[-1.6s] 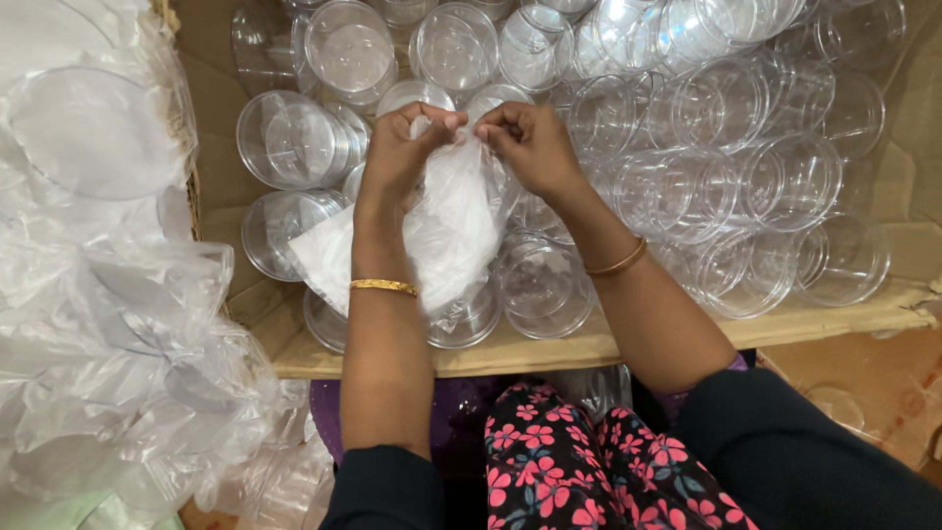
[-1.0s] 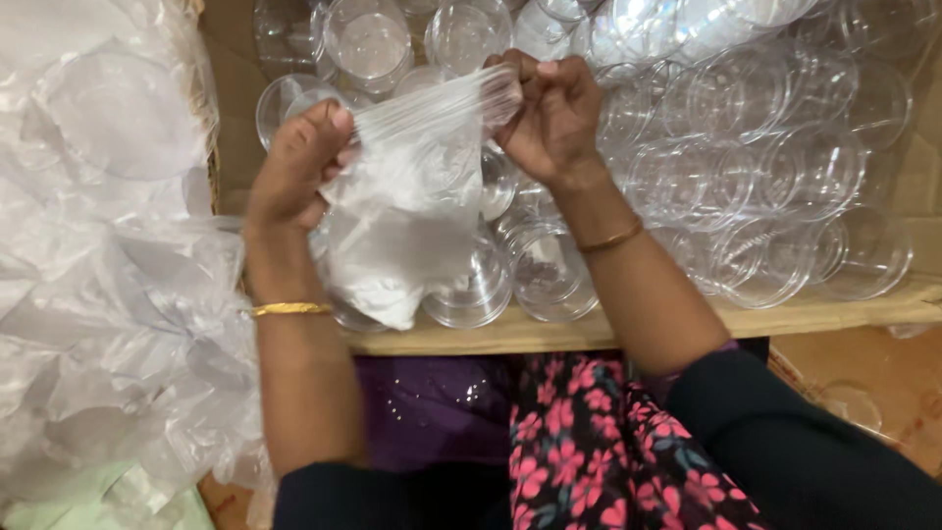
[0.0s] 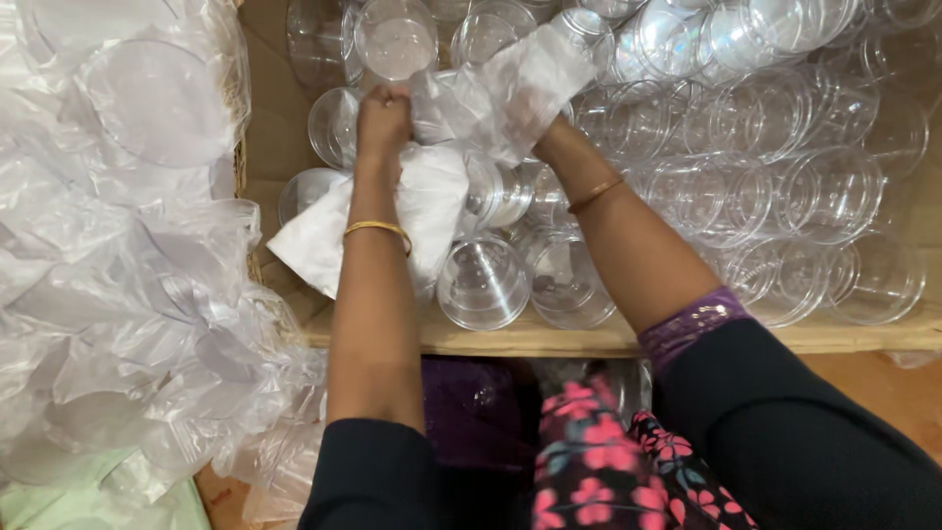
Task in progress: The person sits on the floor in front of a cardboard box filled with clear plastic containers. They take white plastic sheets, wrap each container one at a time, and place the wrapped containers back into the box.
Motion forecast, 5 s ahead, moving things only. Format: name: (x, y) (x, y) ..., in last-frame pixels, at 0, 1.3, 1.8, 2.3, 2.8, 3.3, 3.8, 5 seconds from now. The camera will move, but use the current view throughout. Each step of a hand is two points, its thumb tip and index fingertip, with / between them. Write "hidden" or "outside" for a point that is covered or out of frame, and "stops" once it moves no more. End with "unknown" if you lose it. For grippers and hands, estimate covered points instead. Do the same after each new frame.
bundle of white plastic bags: (390, 221) (398, 228) (418, 215) (430, 223) (433, 245) (473, 168) (570, 127) (606, 188)
thin translucent plastic bag: (500, 96) (453, 180) hidden hidden hidden hidden hidden hidden
clear plastic container: (449, 110) (454, 158) hidden hidden hidden hidden hidden hidden
thin translucent plastic bag: hidden hidden hidden (470, 176) (471, 183) (667, 208) (723, 147) (749, 88)
clear plastic container: hidden hidden hidden hidden hidden hidden (739, 70) (730, 109)
left hand: (408, 78)/(416, 79) (399, 66)/(410, 73) (394, 82)/(426, 82) (451, 113)/(437, 117) (434, 89)/(440, 108) (624, 109)/(595, 103) (695, 19)/(694, 9) (668, 74)/(651, 93)
right hand: (486, 117)/(483, 118) (433, 127)/(470, 142) (427, 51)/(416, 26) (493, 128)/(490, 128) (557, 111)/(554, 144) (780, 130)/(777, 128) (830, 82)/(841, 53) (767, 87)/(776, 80)

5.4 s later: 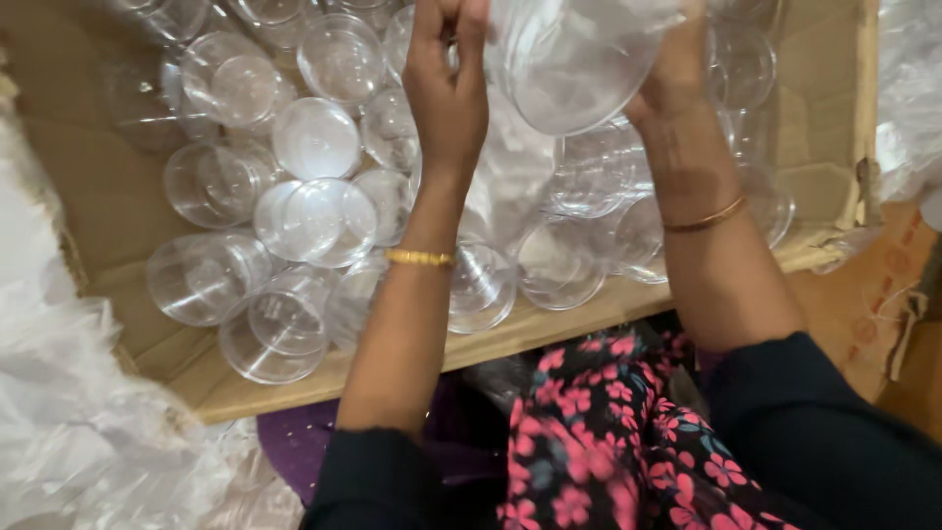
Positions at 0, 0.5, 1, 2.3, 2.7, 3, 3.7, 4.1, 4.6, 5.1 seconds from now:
bundle of white plastic bags: (500, 184) (458, 196) (487, 195) (457, 177) (523, 149) (506, 134) (460, 185) (461, 196) (493, 190) (474, 154)
thin translucent plastic bag: (581, 52) (566, 96) (566, 67) hidden hidden outside hidden hidden hidden hidden
clear plastic container: (574, 62) (469, 84) (499, 56) hidden hidden outside hidden hidden hidden hidden
thin translucent plastic bag: hidden hidden hidden hidden hidden hidden (458, 141) (479, 142) (588, 161) (613, 95)
left hand: (474, 14)/(475, 27) (382, 81)/(399, 97) (424, 97)/(434, 95) (369, 85)/(378, 62) (421, 66)/(454, 53) (440, 80)/(406, 39) (419, 86)/(434, 76) (420, 96)/(441, 124) (516, 74)/(491, 89) (554, 22)/(554, 31)
right hand: outside (538, 40)/(530, 32) (567, 36)/(559, 24) (46, 31)/(77, 49) (30, 267)/outside outside (464, 110)/(458, 97) (494, 76)/(490, 93) (682, 46)/(677, 45) (698, 13)/(695, 9)

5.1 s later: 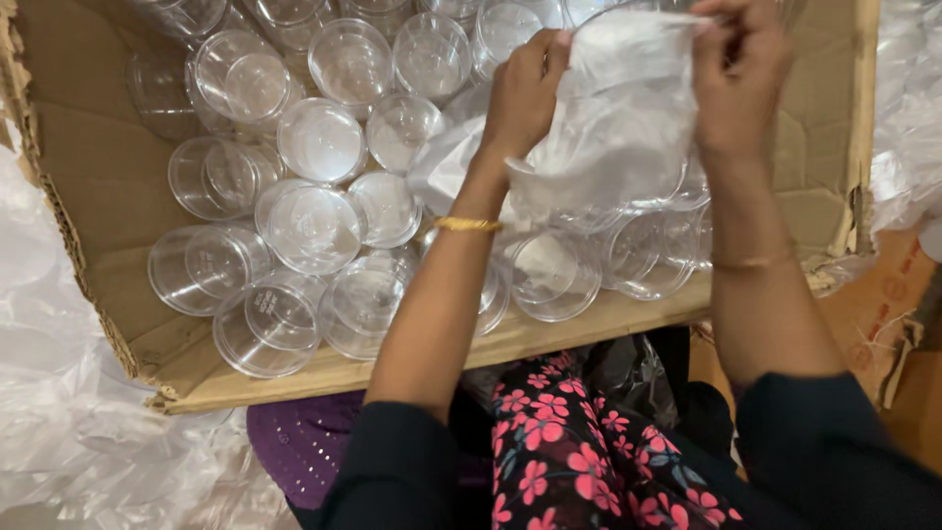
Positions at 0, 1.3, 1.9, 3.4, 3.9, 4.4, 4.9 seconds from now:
bundle of white plastic bags: (478, 162) (457, 197) outside (362, 354) (312, 416) (331, 417) (314, 427)
thin translucent plastic bag: hidden hidden hidden (373, 314) (406, 329) (357, 357) (325, 310)
clear plastic container: hidden hidden (365, 306) (365, 306) (365, 306) (299, 295) (286, 305)
left hand: (563, 37)/(562, 46) (413, 111)/(429, 100) (271, 406)/(270, 407) (271, 274)/(298, 287) (325, 280)/(329, 250) (246, 292)/(244, 259) (206, 305)/(223, 294)
right hand: (704, 35)/(701, 31) outside (375, 146)/(364, 159) (428, 211)/(410, 239) (423, 216)/(395, 205) (358, 226)/(325, 213) (323, 238)/(324, 236)

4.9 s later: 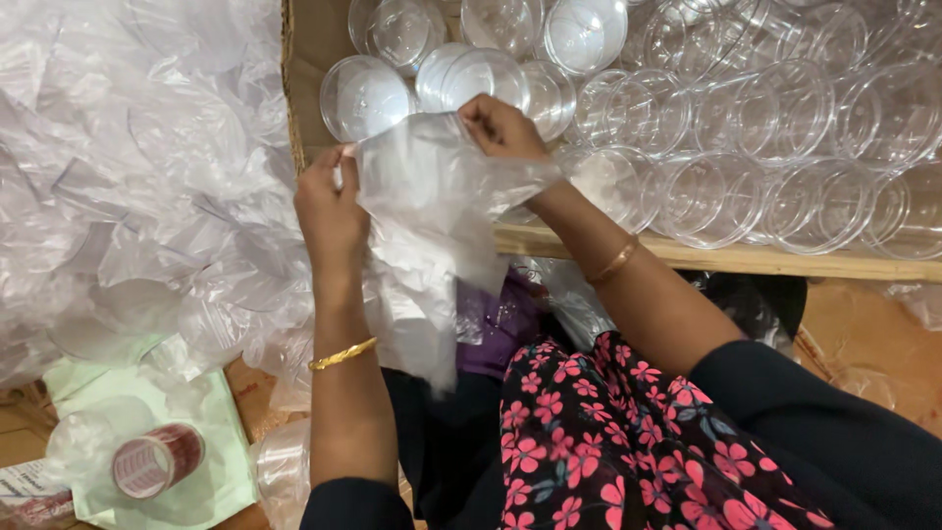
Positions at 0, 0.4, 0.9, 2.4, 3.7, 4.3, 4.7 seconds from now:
bundle of white plastic bags: (405, 294) (402, 359) (381, 287) (355, 262) (417, 222) (426, 231) (425, 232)
thin translucent plastic bag: (442, 191) (401, 308) hidden hidden hidden hidden hidden
clear plastic container: (419, 169) (393, 248) hidden hidden hidden hidden hidden
left hand: (347, 150)/(359, 146) (360, 155)/(369, 165) (275, 198)/(315, 198) (370, 152)/(360, 138) (354, 105)/(381, 110) (392, 111)/(389, 119) (387, 105)/(408, 108)
right hand: (459, 122)/(460, 121) (411, 147)/(396, 187) outside (484, 123)/(480, 117) unknown

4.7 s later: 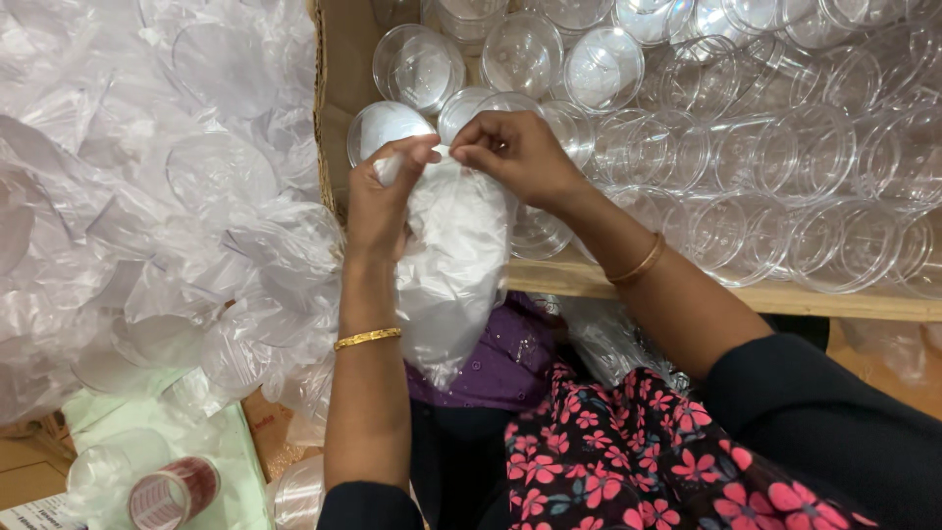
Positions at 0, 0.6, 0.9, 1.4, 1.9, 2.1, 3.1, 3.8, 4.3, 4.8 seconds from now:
bundle of white plastic bags: (449, 265) (453, 264) (423, 249) (406, 277) (409, 253) (420, 259) (436, 234) (435, 241) (427, 264) (397, 281)
thin translucent plastic bag: (456, 213) (510, 215) (514, 186) (504, 177) (491, 178) (460, 147) hidden hidden hidden hidden
clear plastic container: hidden hidden hidden (469, 125) (435, 131) (446, 143) hidden hidden hidden hidden
left hand: (415, 147)/(433, 147) (427, 144)/(422, 160) (448, 113)/(442, 107) (414, 113)/(405, 71) (378, 107)/(391, 96) (378, 132)/(378, 120) (363, 121)/(408, 128) (404, 140)/(415, 152) (368, 141)/(382, 166) (372, 162)/(361, 170)
right hand: (455, 157)/(454, 152) (618, 100)/(600, 120) (558, 94)/(555, 95) (518, 118)/(511, 73) (468, 72)/(463, 71) (460, 118)/(455, 105) (403, 106)/(393, 66) (457, 128)/(453, 147) (496, 110)/(493, 136) (437, 91)/(435, 88)

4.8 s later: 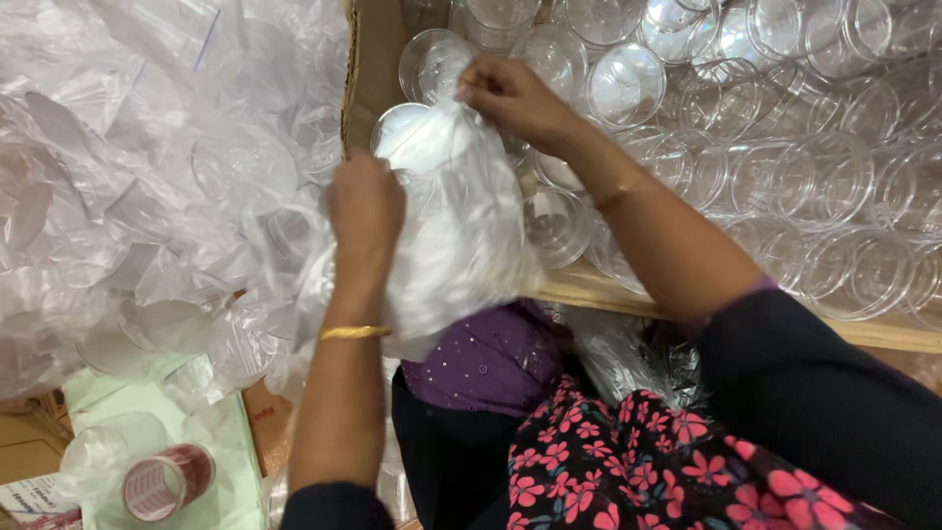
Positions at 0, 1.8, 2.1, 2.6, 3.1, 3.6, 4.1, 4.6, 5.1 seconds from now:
bundle of white plastic bags: (405, 280) (446, 243) (465, 241) (459, 244) (445, 269) (424, 278) (425, 262) (428, 233) (411, 246)
thin translucent plastic bag: (459, 206) (375, 107) (286, 14) hidden hidden hidden hidden hidden hidden
clear plastic container: (412, 143) (375, 107) hidden hidden hidden hidden hidden hidden hidden
thin translucent plastic bag: hidden hidden hidden (472, 195) (464, 226) (478, 238) (519, 172) (531, 145) (514, 173)
left hand: (388, 161)/(377, 168) (417, 116)/(417, 106) (433, 134)/(447, 124) (452, 150)/(457, 137) (408, 151)/(417, 180) (427, 172)/(414, 176) (436, 114)/(433, 89) (438, 70)/(457, 64) (464, 61)/(460, 89)
right hand: (458, 95)/(456, 92) (400, 9)/(378, 48) outside (486, 164)/(483, 164) (515, 149)/(509, 171) (517, 150)/(510, 148) (533, 97)/(529, 88) (499, 63)/(508, 46) (532, 54)/(499, 81)

